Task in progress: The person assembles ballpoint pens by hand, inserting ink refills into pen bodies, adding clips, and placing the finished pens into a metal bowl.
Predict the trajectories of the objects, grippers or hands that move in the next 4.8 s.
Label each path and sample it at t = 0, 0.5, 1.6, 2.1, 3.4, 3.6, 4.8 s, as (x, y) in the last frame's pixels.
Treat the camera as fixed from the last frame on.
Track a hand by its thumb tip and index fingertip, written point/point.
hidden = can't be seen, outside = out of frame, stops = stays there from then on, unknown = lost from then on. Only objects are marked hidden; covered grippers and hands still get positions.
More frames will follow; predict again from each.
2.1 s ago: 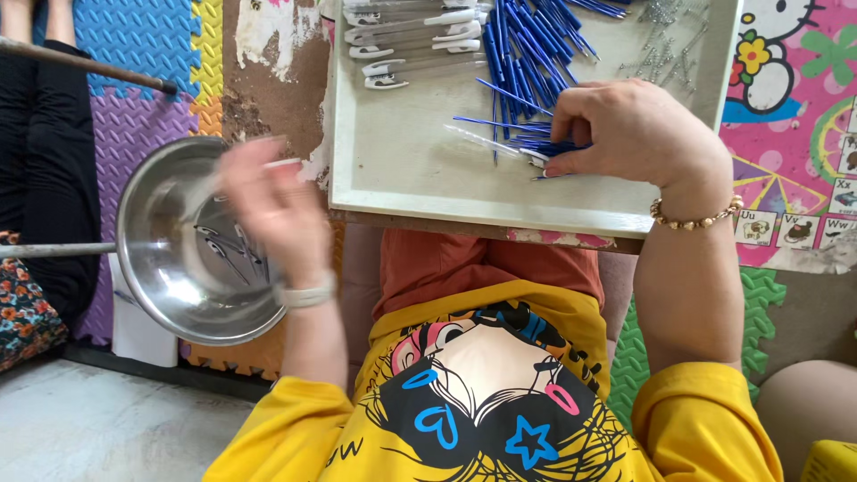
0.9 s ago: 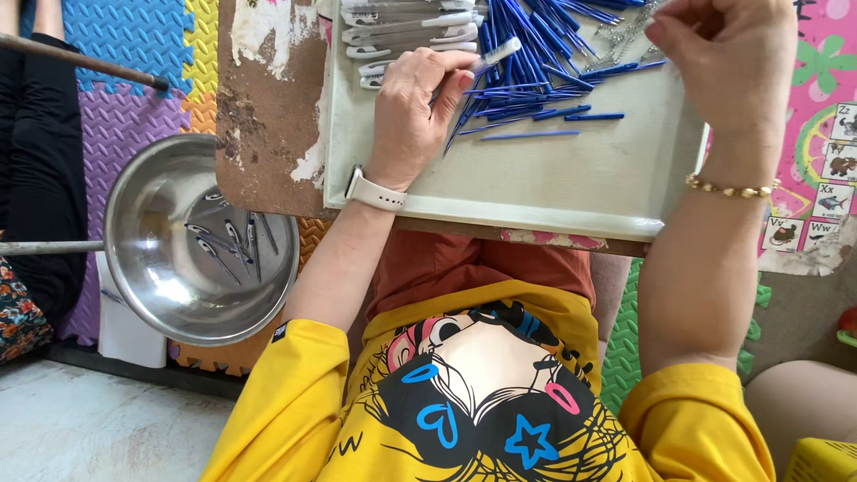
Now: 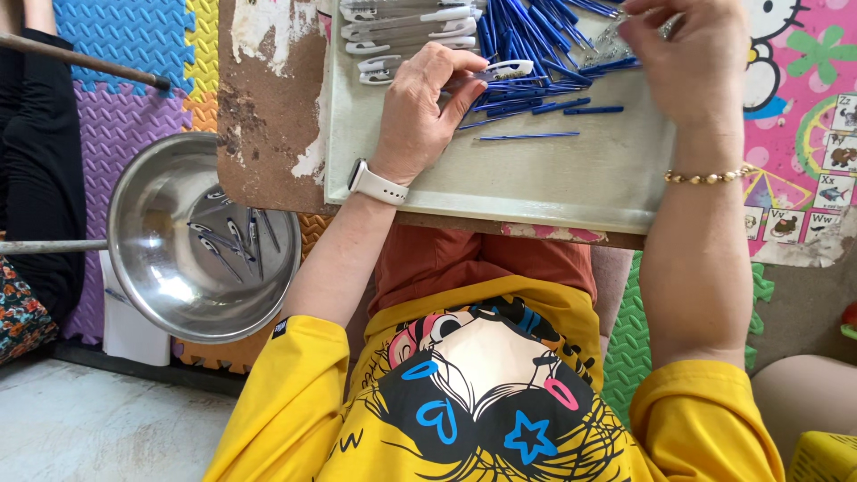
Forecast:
clear pen barrel with white clip: (486, 74) (487, 74) (487, 76) (487, 85) (465, 60) (465, 52) (480, 71)
thin blue ink refill: hidden hidden hidden hidden (505, 86) (514, 85) (591, 25)
left hand: (483, 81)/(483, 70) (484, 84)/(485, 72) (483, 84)/(483, 72) (492, 93)/(495, 74) (473, 71)/(468, 56) (467, 67)/(467, 50) (482, 81)/(488, 66)
right hand: (623, 26)/(625, 14) (601, 43)/(606, 37) (544, 55)/(554, 54) (528, 76)/(551, 70) (538, 86)/(520, 73) (517, 88)/(515, 79) (560, 35)/(572, 27)

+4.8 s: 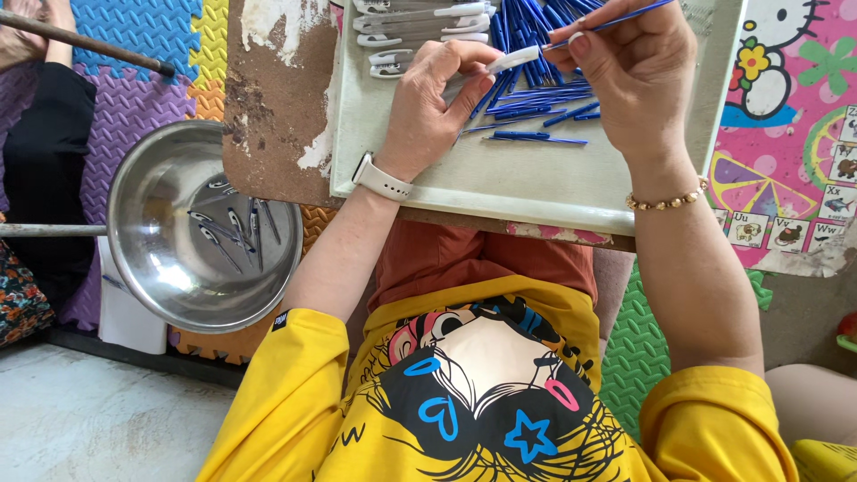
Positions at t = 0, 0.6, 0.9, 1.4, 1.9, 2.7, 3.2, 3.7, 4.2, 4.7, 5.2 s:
clear pen barrel with white clip: (491, 67) (490, 66) (496, 70) (482, 35) (487, 59) (492, 66) (499, 65) (496, 67) (499, 65) (506, 71) (478, 75)
thin blue ink refill: (605, 24) (592, 37) (520, 62) (481, 39) hidden hidden hidden hidden hidden hidden hidden
short blue pen plunger: hidden hidden hidden (602, 71) (592, 50) (554, 39) (537, 49) (532, 55) (545, 44) (546, 44) hidden
left hand: (493, 77)/(500, 62) (491, 78)/(497, 61) (496, 83)/(502, 65) (472, 64)/(478, 33) (487, 72)/(491, 53) (491, 78)/(500, 56) (495, 79)/(502, 56) (492, 80)/(506, 53) (495, 84)/(507, 47) (492, 82)/(513, 56) (461, 94)/(477, 85)
right hand: (573, 33)/(586, 26) (568, 37)/(593, 13) (558, 42)/(539, 4) (575, 69)/(589, 55) (581, 46)/(567, 38) (578, 26)/(585, 27) (540, 43)/(547, 46) (535, 47)/(541, 50) (551, 39)/(549, 35) (549, 35)/(551, 37) (552, 40)/(555, 45)

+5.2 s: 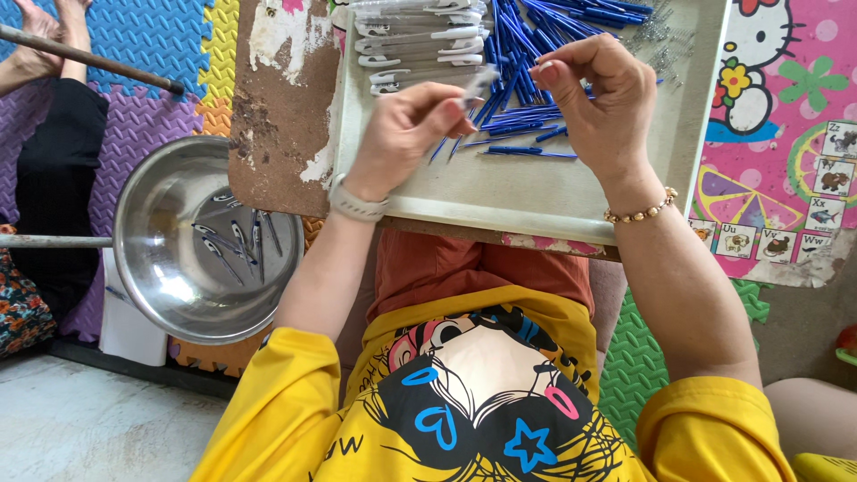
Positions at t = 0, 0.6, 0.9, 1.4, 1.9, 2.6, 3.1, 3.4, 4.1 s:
clear pen barrel with white clip: (473, 94) (205, 233) hidden hidden hidden hidden hidden hidden hidden
clear pen barrel with white clip: hidden (425, 85) (425, 85) (431, 82) (438, 79) (483, 68) (492, 79) (494, 81) (458, 48)
left hand: (457, 111)/(472, 103) (204, 245)/(201, 241) (270, 140)/(272, 130) (401, 104)/(396, 99) (415, 127)/(437, 101) (489, 78)/(490, 58) (484, 88)/(498, 58) (489, 91)/(502, 63) (454, 65)/(472, 43)
right hand: (542, 61)/(546, 66) (558, 42)/(563, 53) (585, 32)/(587, 44) (648, 4)/(645, 29) (593, 44)/(614, 54) (546, 67)/(556, 63) (554, 63)/(563, 59) (542, 64)/(555, 61) (491, 97)/(484, 87)

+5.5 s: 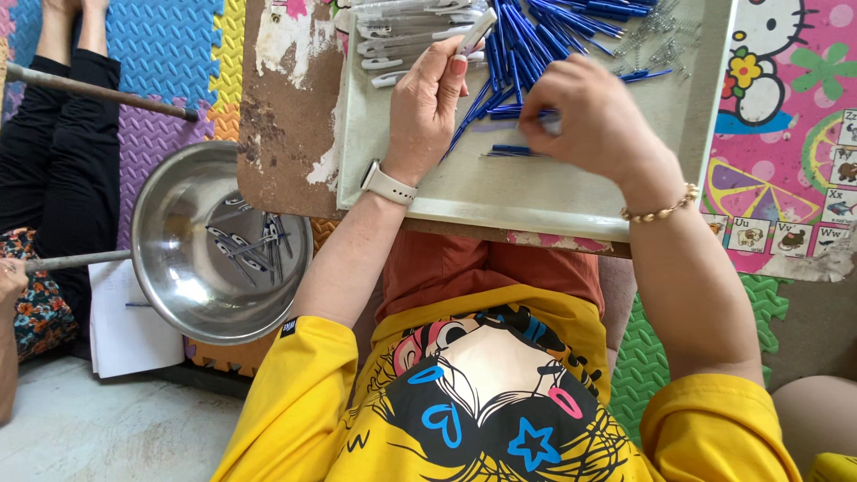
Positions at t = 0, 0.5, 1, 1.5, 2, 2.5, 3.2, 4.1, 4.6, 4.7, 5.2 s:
clear pen barrel with white clip: (465, 47) (470, 54) (482, 65) (488, 71) (470, 48) (478, 51) (494, 76) stops
thin blue ink refill: (525, 126) (599, 63) (591, 54) hidden hidden hidden hidden hidden hidden hidden hidden
short blue pen plunger: hidden hidden hidden hidden hidden hidden (571, 32) (562, 42) (549, 46) (548, 47) (538, 53)
left hand: (461, 62)/(476, 45) (464, 68)/(481, 46) (480, 77)/(492, 49) (486, 82)/(498, 59) (465, 65)/(482, 48) (469, 69)/(483, 52) (488, 85)/(505, 72) (489, 85)/(507, 70) stops
right hand: (526, 121)/(528, 122) (583, 45)/(571, 40) (592, 43)/(584, 42) (534, 65)/(520, 22) (520, 88)/(513, 42) (545, 61)/(529, 41) (558, 41)/(584, 19) (576, 36)/(590, 28) (559, 41)/(553, 29) (565, 38)/(556, 28) (539, 50)/(547, 49)

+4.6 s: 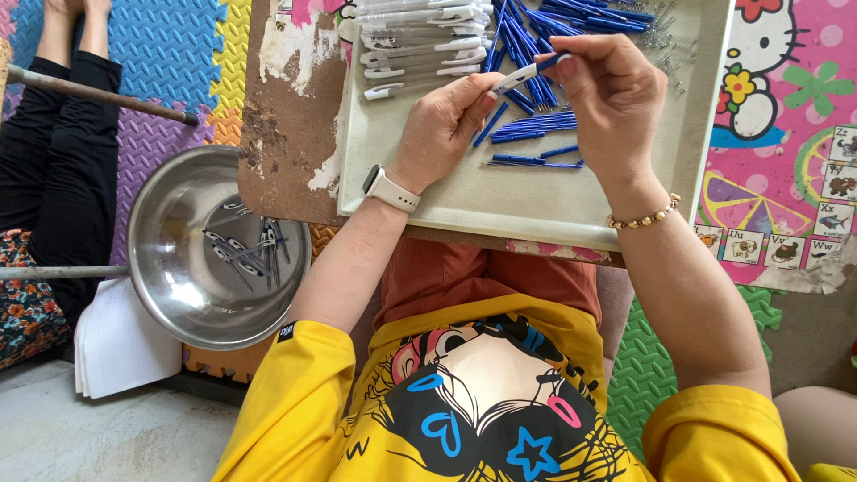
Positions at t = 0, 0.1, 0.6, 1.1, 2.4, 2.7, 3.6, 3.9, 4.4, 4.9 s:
clear pen barrel with white clip: (412, 86) (412, 86) (412, 86) (412, 86) (412, 86) (418, 79) (442, 51) (448, 49) (479, 88) (491, 101)
left hand: (494, 100)/(509, 83) (492, 99)/(508, 82) (497, 101)/(510, 80) (489, 95)/(501, 80) (380, 104)/(378, 100) (409, 113)/(399, 100) (426, 54)/(438, 36) (454, 66)/(467, 30) (480, 98)/(490, 74) (491, 110)/(507, 88)
right hand: (561, 57)/(556, 45) (568, 54)/(558, 44) (541, 65)/(549, 64) (547, 64)/(554, 57) (578, 55)/(579, 56) (639, 33)/(634, 35) (622, 69)/(633, 66) (633, 56)/(643, 23) (638, 36)/(651, 40) (544, 75)/(559, 71)

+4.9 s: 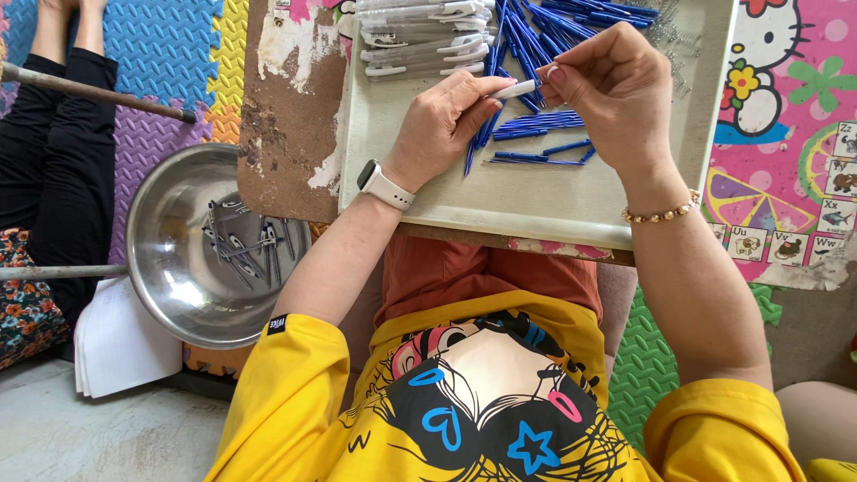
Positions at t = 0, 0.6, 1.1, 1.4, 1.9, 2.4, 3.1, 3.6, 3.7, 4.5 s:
clear pen barrel with white clip: (495, 95) (487, 86) (480, 77) (482, 78) (486, 80) (488, 83) (490, 88) (451, 46) (455, 50) (489, 82)
thin blue ink refill: hidden hidden hidden hidden hidden (569, 48) (581, 58) (469, 14) (474, 17) hidden
left hand: (496, 105)/(512, 82) (489, 95)/(505, 70) (482, 86)/(495, 64) (486, 87)/(499, 69) (486, 88)/(500, 73) (489, 92)/(505, 72) (493, 94)/(511, 77) (446, 64)/(460, 47) (451, 67)/(463, 48) (487, 92)/(501, 77)
right hand: (550, 68)/(565, 65) (554, 61)/(546, 48) (537, 76)/(547, 43) (553, 72)/(557, 49) (558, 72)/(559, 41) (559, 53)/(578, 46) (533, 77)/(546, 70) (539, 91)/(533, 64) (541, 86)/(537, 61) (546, 74)/(555, 10)

